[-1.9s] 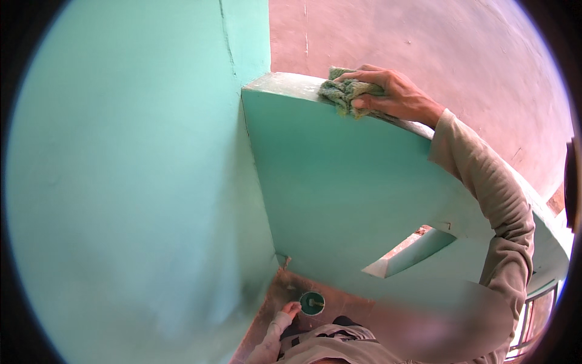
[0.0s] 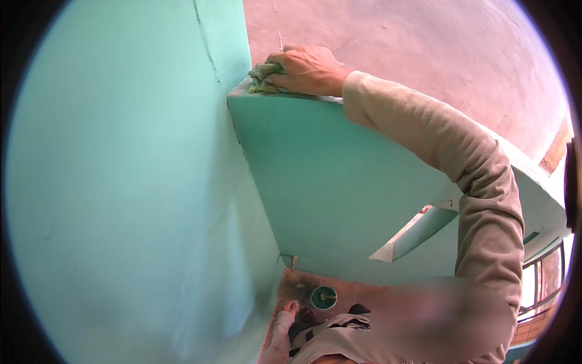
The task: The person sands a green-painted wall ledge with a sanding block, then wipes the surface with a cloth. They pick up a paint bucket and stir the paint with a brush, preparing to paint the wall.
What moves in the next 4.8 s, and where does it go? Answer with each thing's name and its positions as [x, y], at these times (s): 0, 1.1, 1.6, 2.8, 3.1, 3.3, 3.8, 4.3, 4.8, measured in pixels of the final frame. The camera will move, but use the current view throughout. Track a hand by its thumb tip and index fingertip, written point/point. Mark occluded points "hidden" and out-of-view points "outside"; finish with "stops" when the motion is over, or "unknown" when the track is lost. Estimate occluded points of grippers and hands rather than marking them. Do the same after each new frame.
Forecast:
green cloth rag: [266, 77] [403, 95] [345, 89] [479, 123] [523, 151] [547, 165] [517, 150] [552, 180] [547, 211]
left hand: [297, 305]/[297, 302] [300, 306]/[299, 303] [301, 304]/[301, 301] [317, 308]/[316, 307] [320, 309]/[320, 307] [325, 308]/[324, 307] [329, 310]/[329, 307] [334, 323]/[334, 321] [361, 310]/[359, 306]
right hand: [271, 80]/[271, 65] [414, 99]/[397, 82] [360, 93]/[341, 77] [489, 132]/[486, 115] [526, 157]/[528, 147] [547, 161]/[550, 156] [522, 154]/[522, 140] [554, 177]/[555, 170] [553, 212]/[548, 204]

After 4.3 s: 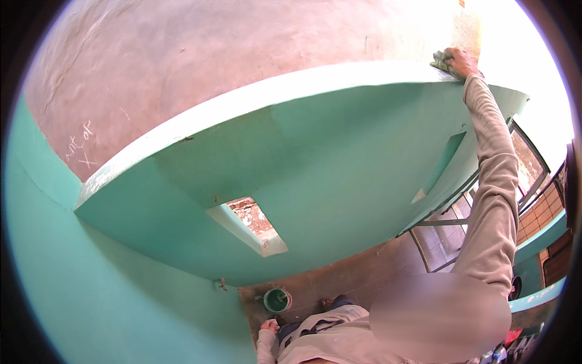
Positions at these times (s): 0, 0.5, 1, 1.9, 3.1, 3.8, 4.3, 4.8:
green cloth rag: [444, 62] [412, 99] [329, 242] [338, 278] [375, 342] [359, 339] stops
left hand: [275, 322]/[276, 320] [282, 305]/[282, 301] [313, 283]/[303, 262] [311, 311]/[313, 293] [281, 349]/[279, 343] [284, 346]/[282, 341] [289, 329]/[289, 325] [285, 315]/[283, 318]
right hand: [446, 56]/[446, 48] [440, 101]/[419, 95] [334, 246]/[321, 248] [321, 288]/[319, 285] [351, 343]/[361, 336] [356, 339]/[359, 333] [317, 317]/[318, 319] [316, 313]/[317, 319]

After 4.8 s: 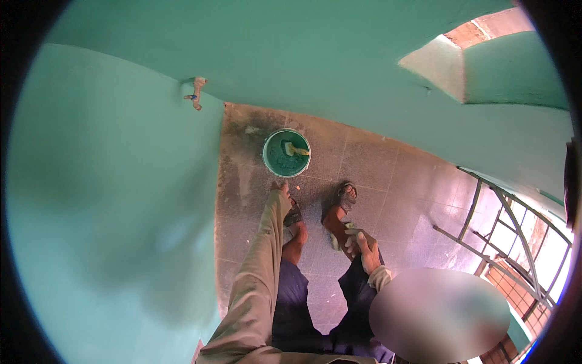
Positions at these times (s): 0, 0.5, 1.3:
green paint bucket with brush: [286, 153] [285, 153] [314, 187]
left hand: [285, 183]/[279, 182] [279, 173]/[276, 173] [294, 210]/[291, 199]
right hand: [360, 234]/[349, 236] [362, 230]/[347, 234] [342, 201]/[348, 189]

